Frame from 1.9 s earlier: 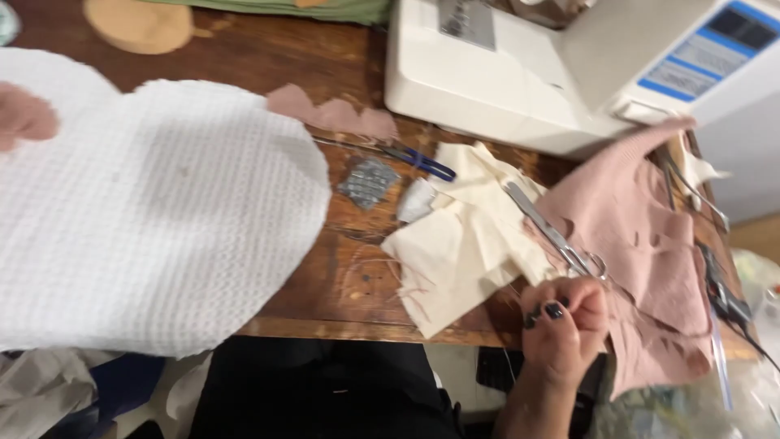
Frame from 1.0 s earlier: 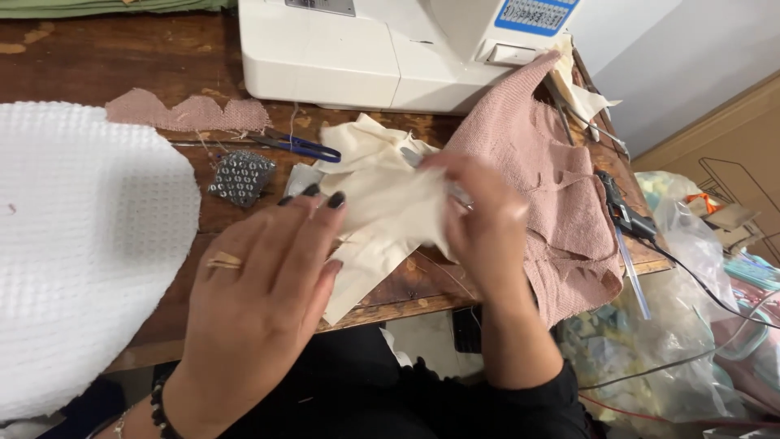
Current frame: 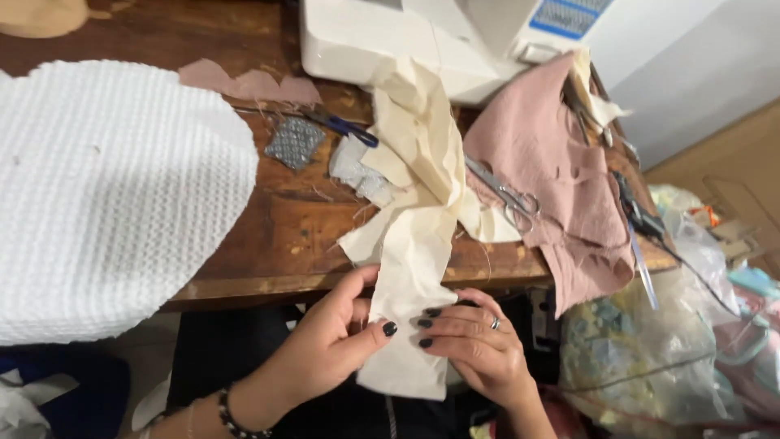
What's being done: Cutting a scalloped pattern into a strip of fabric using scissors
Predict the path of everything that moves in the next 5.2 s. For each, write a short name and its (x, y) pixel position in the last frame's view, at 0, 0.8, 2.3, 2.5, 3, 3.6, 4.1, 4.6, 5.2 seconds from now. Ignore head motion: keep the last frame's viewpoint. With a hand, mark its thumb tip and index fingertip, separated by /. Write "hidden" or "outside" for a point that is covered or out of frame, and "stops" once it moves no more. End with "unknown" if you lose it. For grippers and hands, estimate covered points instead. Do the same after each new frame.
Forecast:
silver scissors: (506, 195) (506, 195) (506, 195) (506, 195) (506, 195) (497, 196) (489, 191) (670, 242) (426, 334)
large cream fabric piece: (417, 238) (329, 243) (356, 213) (408, 202) (429, 210) (366, 187) (364, 212) (365, 213) (373, 191)
left hand: (391, 324)/(393, 276) (164, 350)/(201, 328) (161, 353)/(191, 329) (285, 326)/(327, 323) (371, 338)/(426, 322) (342, 260)/(370, 228) (365, 332)/(381, 303) (372, 331)/(390, 296) (378, 306)/(392, 228)
right hand: (444, 347)/(428, 344) (253, 279)/(227, 234) (375, 194)/(360, 184) (435, 196)/(423, 180) (458, 223)/(451, 217) (512, 188)/(503, 179) (524, 213)/(512, 192) (619, 275)/(647, 256) (409, 396)/(402, 382)

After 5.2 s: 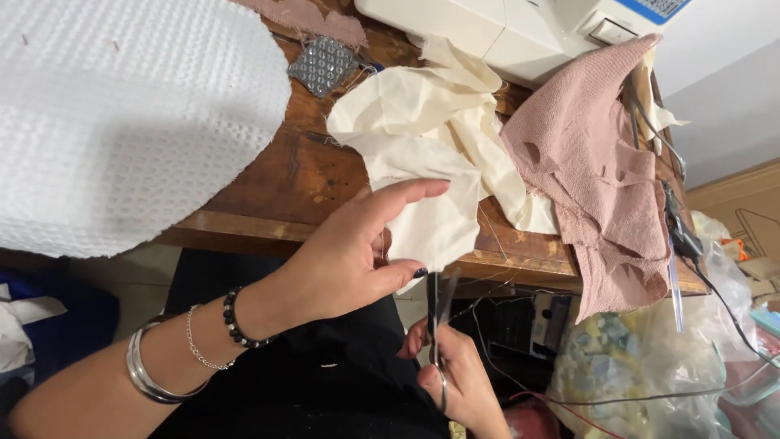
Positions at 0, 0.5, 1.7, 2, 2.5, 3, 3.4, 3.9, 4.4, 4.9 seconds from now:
silver scissors: (436, 317) (426, 306) (420, 313) (421, 315) (421, 313) (417, 321) (416, 320) (418, 322) (418, 323) (418, 330)
large cream fabric piece: (420, 152) (406, 146) (412, 144) (410, 145) (406, 154) (396, 167) (394, 174) (395, 182) (402, 183) (415, 154)
left hand: (412, 271)/(444, 190) (390, 261)/(440, 188) (392, 265)/(441, 190) (394, 264)/(441, 191) (399, 283)/(448, 212) (392, 290)/(437, 220) (389, 299)/(438, 231) (386, 318)/(435, 234) (393, 333)/(434, 241) (404, 332)/(431, 232)
right hand: (429, 372)/(413, 357) (408, 353)/(415, 352) (406, 357)/(416, 360) (406, 361)/(414, 363) (411, 364)/(412, 364) (399, 369)/(412, 370) (407, 372)/(409, 371) (403, 372)/(412, 373) (412, 375)/(415, 375) (402, 382)/(421, 378)

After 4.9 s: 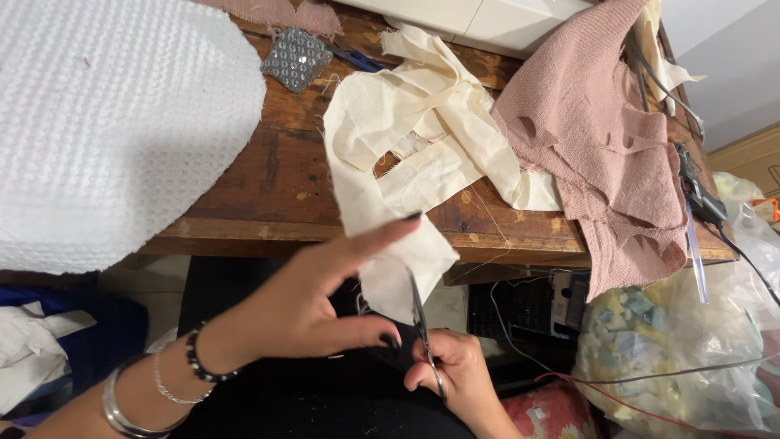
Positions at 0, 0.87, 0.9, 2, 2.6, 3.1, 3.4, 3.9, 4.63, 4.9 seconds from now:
large cream fabric piece: (390, 146) (414, 169) (414, 168) (420, 168) (423, 161) (441, 168) stops
left hand: (395, 330)/(414, 227) (390, 289)/(418, 209) (390, 289)/(417, 209) (397, 318)/(425, 236) (409, 316)/(423, 215) (415, 297)/(432, 233) (414, 294)/(430, 229) (410, 308)/(437, 247) (408, 321)/(436, 247) (411, 327)/(435, 252)
right hand: (408, 377)/(429, 371) (412, 379)/(427, 371) (411, 378)/(427, 373) (418, 373)/(423, 367) (411, 380)/(430, 373) (429, 378)/(430, 366) (416, 372)/(429, 368) (425, 373)/(427, 363) (428, 371)/(428, 363) (421, 370)/(425, 370)

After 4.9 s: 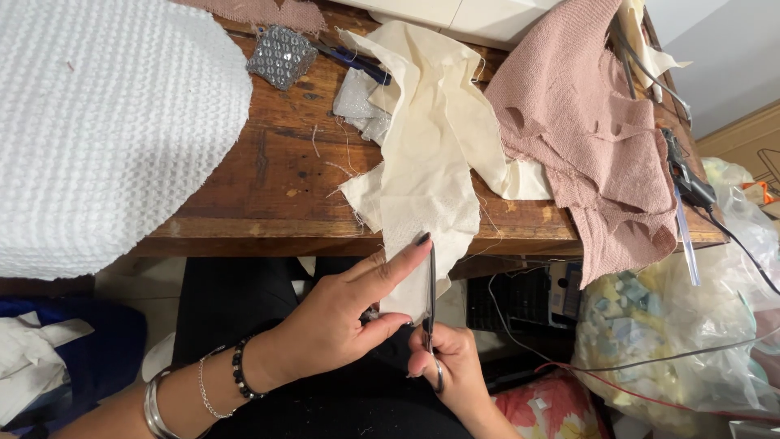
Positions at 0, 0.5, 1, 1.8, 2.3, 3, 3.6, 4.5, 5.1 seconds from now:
silver scissors: (430, 313) (433, 322) (429, 318) (428, 318) (424, 315) (423, 312) (423, 310) (436, 311) (490, 250)
large cream fabric piece: (427, 159) (413, 153) (407, 159) (398, 153) (401, 158) (406, 160) (408, 159) (396, 148) (425, 192)
left hand: (405, 321)/(425, 245) (403, 277)/(424, 210) (400, 288)/(421, 219) (407, 313)/(425, 230) (398, 286)/(425, 223) (393, 303)/(423, 227) (388, 316)/(423, 231) (376, 270)/(400, 213) (397, 291)/(418, 248)
right hand: (417, 363)/(423, 364) (427, 377)/(432, 371) (418, 373)/(427, 369) (417, 372)/(428, 366) (424, 374)/(425, 362) (417, 367)/(423, 361) (416, 368)/(423, 360) (434, 376)/(432, 362) (437, 281)/(437, 288)

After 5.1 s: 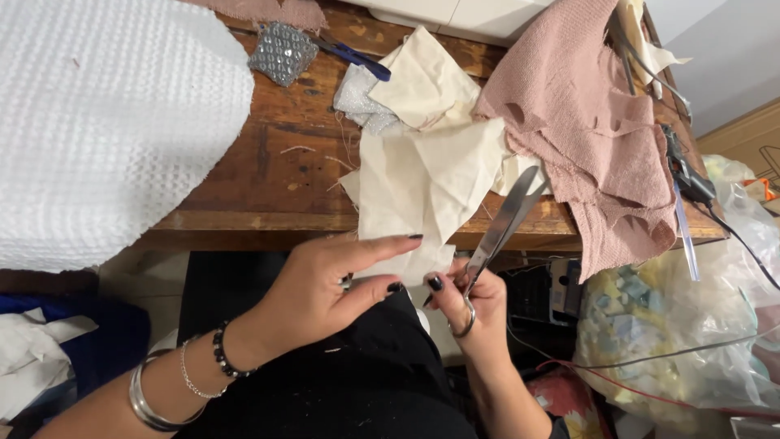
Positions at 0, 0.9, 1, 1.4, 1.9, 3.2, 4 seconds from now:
silver scissors: (490, 246) (430, 316) (429, 311) (424, 298) (421, 298) (473, 301) (451, 257)
large cream fabric piece: (424, 189) (427, 164) (429, 164) (421, 162) (419, 162) (389, 147) (379, 186)
left hand: (396, 287)/(417, 245) (406, 259)/(428, 180) (408, 264)/(431, 186) (406, 273)/(428, 196) (399, 276)/(424, 200) (362, 242)/(370, 207) (337, 252)/(381, 194)
right hand: (437, 278)/(437, 285) (445, 369)/(422, 357) (438, 363)/(421, 352) (421, 351)/(416, 345) (416, 353)/(418, 347) (493, 372)/(495, 341) (463, 305)/(486, 288)

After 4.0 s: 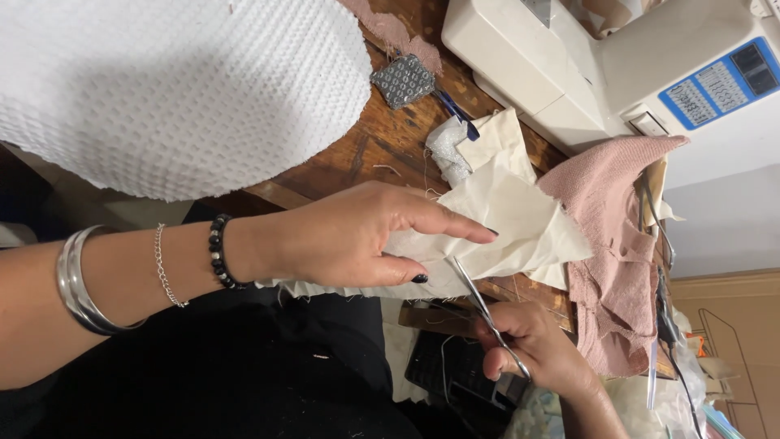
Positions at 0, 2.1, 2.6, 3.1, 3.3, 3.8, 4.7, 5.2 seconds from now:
silver scissors: (485, 312) hidden hidden hidden (627, 112) (517, 300) (536, 303) (553, 317)
large cream fabric piece: (494, 232) (632, 207) (614, 199) stops
long cream fabric strip: (353, 290) hidden hidden (439, 252) (411, 187) (410, 193) (427, 217) (433, 236)
left hand: (421, 272)/(494, 239) (624, 201)/(625, 202) (402, 383)/(469, 294) (308, 358)/(339, 341) (369, 317)/(411, 271) (435, 281)/(459, 272) (451, 309)/(487, 288) (425, 339)/(452, 276)

